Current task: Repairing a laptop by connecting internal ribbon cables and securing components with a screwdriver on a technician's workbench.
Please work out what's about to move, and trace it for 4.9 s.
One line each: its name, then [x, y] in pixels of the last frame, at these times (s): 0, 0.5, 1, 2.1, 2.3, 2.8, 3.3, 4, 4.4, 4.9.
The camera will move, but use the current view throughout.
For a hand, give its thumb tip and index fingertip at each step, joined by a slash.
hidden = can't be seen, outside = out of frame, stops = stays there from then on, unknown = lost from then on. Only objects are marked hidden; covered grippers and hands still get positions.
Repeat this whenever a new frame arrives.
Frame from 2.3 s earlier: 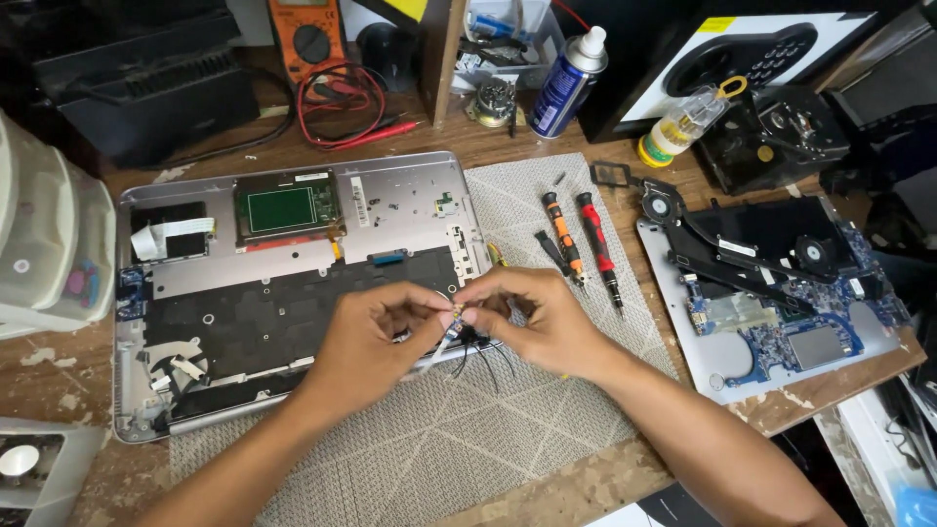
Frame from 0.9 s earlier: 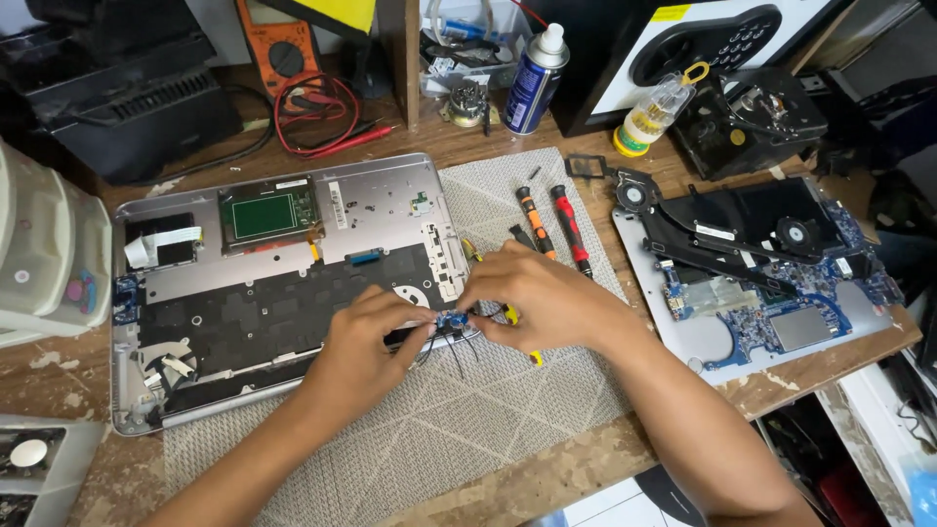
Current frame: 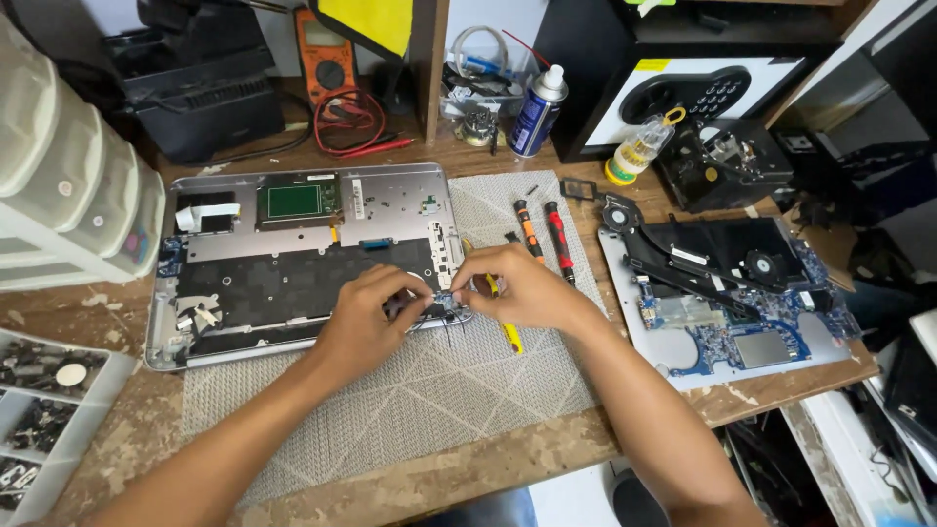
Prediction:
left hand: [423, 300]/[432, 293] [429, 300]/[432, 289] [429, 318]/[436, 302] [424, 313]/[432, 305] [422, 317]/[431, 307] [423, 319]/[429, 306] [419, 295]/[428, 289] [413, 296]/[425, 300] [417, 296]/[424, 303] [423, 309]/[430, 299]

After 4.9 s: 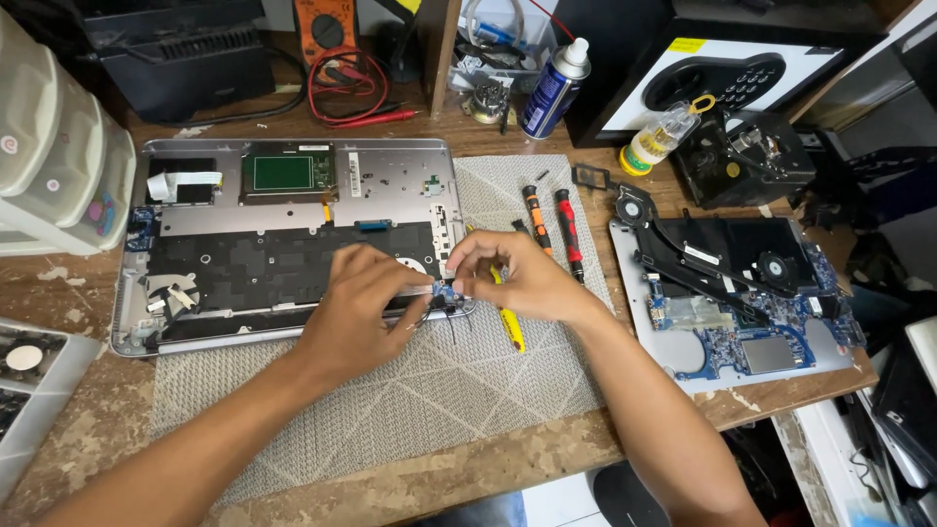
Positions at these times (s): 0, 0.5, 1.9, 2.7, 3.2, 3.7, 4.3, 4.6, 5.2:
small blue circuit board with cable: [442, 291] [441, 294] [438, 276] [434, 270] stops
red and black screwdriver: [568, 234] [568, 234] [568, 234] [568, 234] [583, 196] [492, 106] [464, 120] [457, 130] [438, 138]
left hand: [421, 300]/[430, 291] [421, 301]/[428, 294] [415, 282]/[423, 273] [402, 272]/[408, 254] [452, 388]/[451, 358] [448, 359]/[436, 361] [449, 354]/[427, 359] stops
right hand: [456, 289]/[444, 273] [459, 290]/[445, 273] [466, 275]/[447, 269] [553, 236]/[557, 232] [564, 230]/[587, 227] [491, 237]/[522, 179] [476, 251]/[508, 202] [477, 254]/[503, 211] [471, 280]/[489, 228]

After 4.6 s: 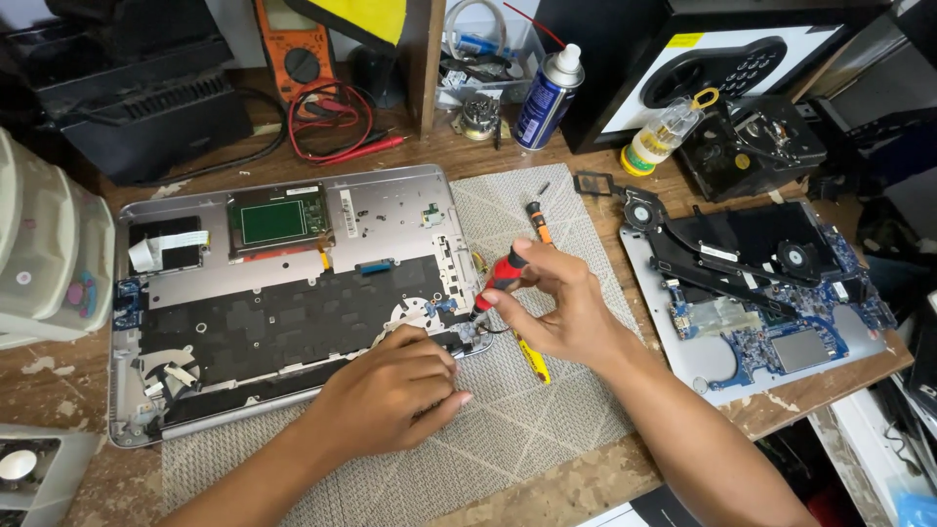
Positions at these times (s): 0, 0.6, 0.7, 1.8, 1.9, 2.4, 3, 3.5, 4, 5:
red and black screwdriver: [502, 277] [492, 302] [493, 301] [492, 301] [489, 302] [489, 300] [493, 295] [491, 283] [576, 259] [584, 261]
orange and black screwdriver: [539, 222] [539, 222] [539, 222] [539, 222] [539, 222] [539, 222] [539, 222] [539, 222] [539, 222] [546, 258]
left hand: [470, 403]/[451, 407] [471, 401]/[446, 404] [470, 401]/[444, 405] [459, 387]/[439, 403] [459, 387]/[440, 401] [459, 388]/[444, 398] [464, 390]/[451, 396] [464, 387]/[452, 400] [461, 384]/[450, 398] [459, 365]/[462, 363]
right hand: [491, 293]/[516, 252] [488, 325]/[507, 280] [490, 326]/[505, 284] [481, 317]/[502, 266] [478, 317]/[494, 270] [478, 313]/[494, 265] [481, 310]/[505, 270] [487, 295]/[501, 231] [565, 273]/[549, 215] [523, 265]/[533, 211]

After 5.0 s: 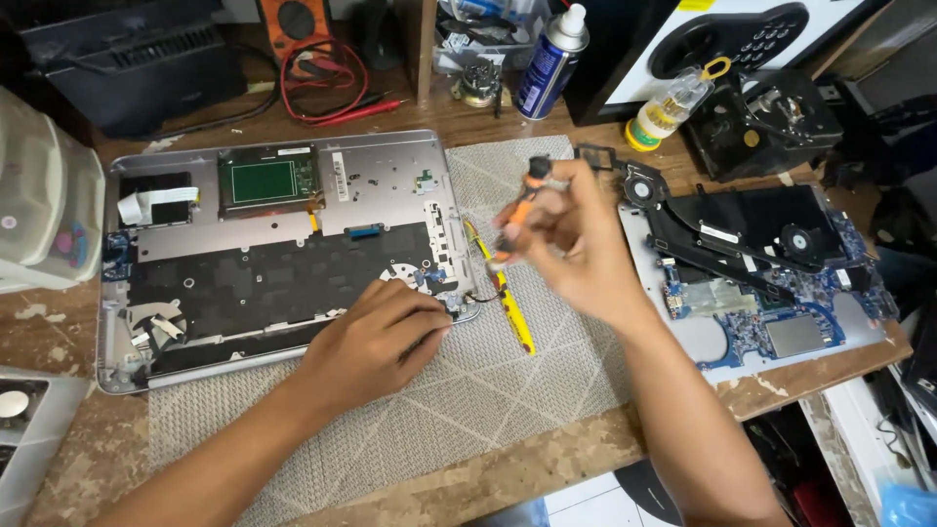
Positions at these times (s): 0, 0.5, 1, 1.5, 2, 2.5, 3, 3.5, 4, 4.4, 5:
orange and black screwdriver: [518, 214] [473, 252] [473, 254] [474, 258] [470, 258] [476, 257] [477, 256] [475, 261] [479, 254] [472, 258] [469, 254]
left hand: [444, 331]/[447, 329] [444, 331]/[445, 329] [446, 327]/[446, 320] [433, 279]/[455, 241] [473, 269]/[501, 234] [469, 256]/[509, 220] [468, 256]/[506, 216] [481, 275]/[480, 252] [493, 266]/[481, 244] [477, 267]/[474, 235] [476, 266]/[481, 225]
right hand: [512, 233]/[523, 176] [468, 264]/[481, 209] [468, 271]/[485, 228] [458, 282]/[481, 241] [465, 282]/[475, 250] [461, 276]/[491, 237] [464, 274]/[491, 242] [468, 286]/[490, 248] [468, 275]/[490, 242] [464, 288]/[475, 245] [465, 289]/[471, 246]

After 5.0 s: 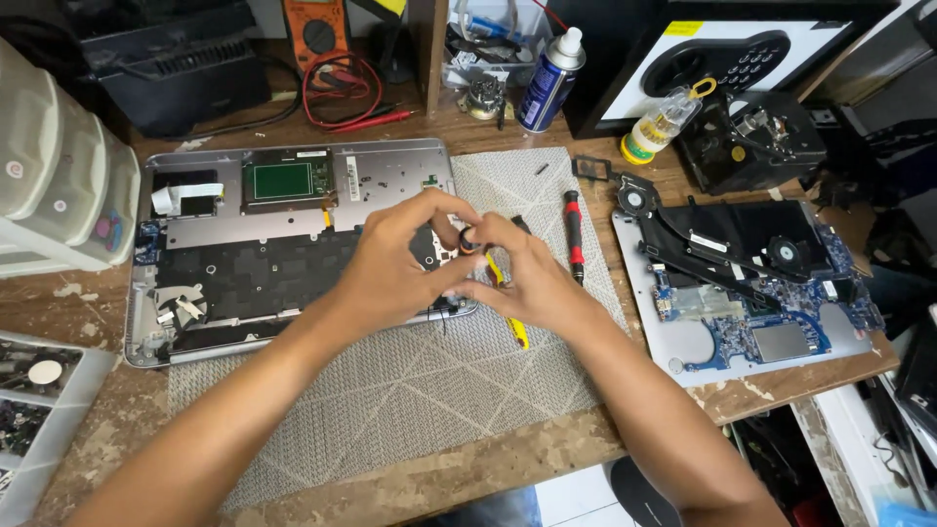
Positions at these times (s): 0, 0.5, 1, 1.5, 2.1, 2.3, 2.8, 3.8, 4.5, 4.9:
small blue circuit board with cable: hidden hidden hidden [439, 282] [439, 283] [438, 282] [413, 237] hidden hidden hidden
left hand: [474, 258]/[479, 219] [484, 262]/[487, 215] [486, 263]/[485, 209] [420, 292]/[424, 272] [418, 292]/[421, 278] [418, 292]/[425, 276] [395, 251]/[398, 231] [450, 325]/[467, 225] [456, 325]/[463, 230] [458, 324]/[459, 238]
right hand: [465, 283]/[470, 241] [466, 282]/[475, 239] [463, 279]/[471, 233] [466, 273]/[486, 223] [470, 269]/[489, 218] [471, 268]/[490, 220] [468, 268]/[490, 220] [466, 274]/[478, 224] [473, 274]/[470, 219] [477, 278]/[470, 220]

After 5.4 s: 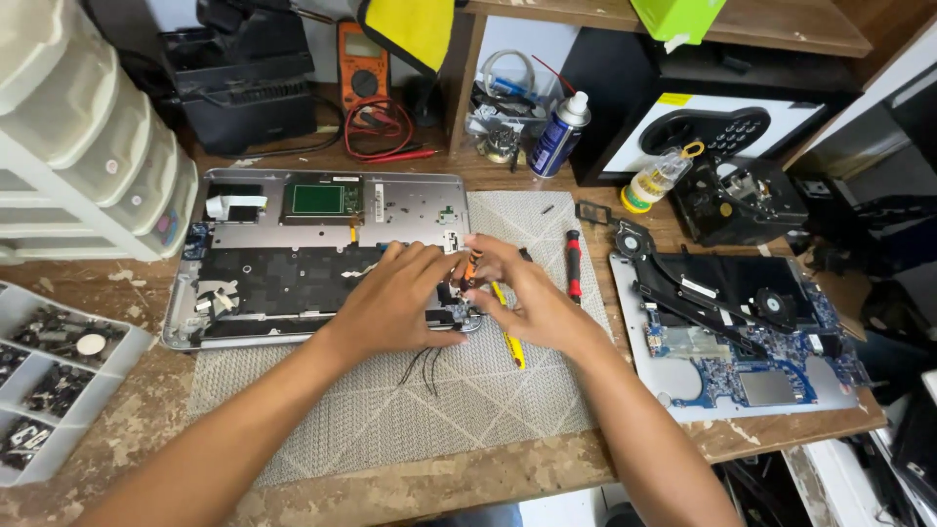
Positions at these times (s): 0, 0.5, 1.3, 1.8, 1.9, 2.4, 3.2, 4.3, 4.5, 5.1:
left hand: [461, 344]/[464, 261] [465, 350]/[449, 275] [461, 345]/[450, 312] [460, 342]/[446, 313] [460, 343]/[447, 313] [459, 342]/[447, 313] [459, 342]/[447, 313] [458, 342]/[447, 323] stops
right hand: [475, 298]/[467, 242] [471, 300]/[466, 241] [472, 298]/[469, 224] [465, 295]/[465, 230] [472, 295]/[469, 237] [477, 290]/[472, 221] [478, 292]/[478, 225] [472, 292]/[469, 232] [473, 298]/[465, 233] [479, 292]/[478, 228]

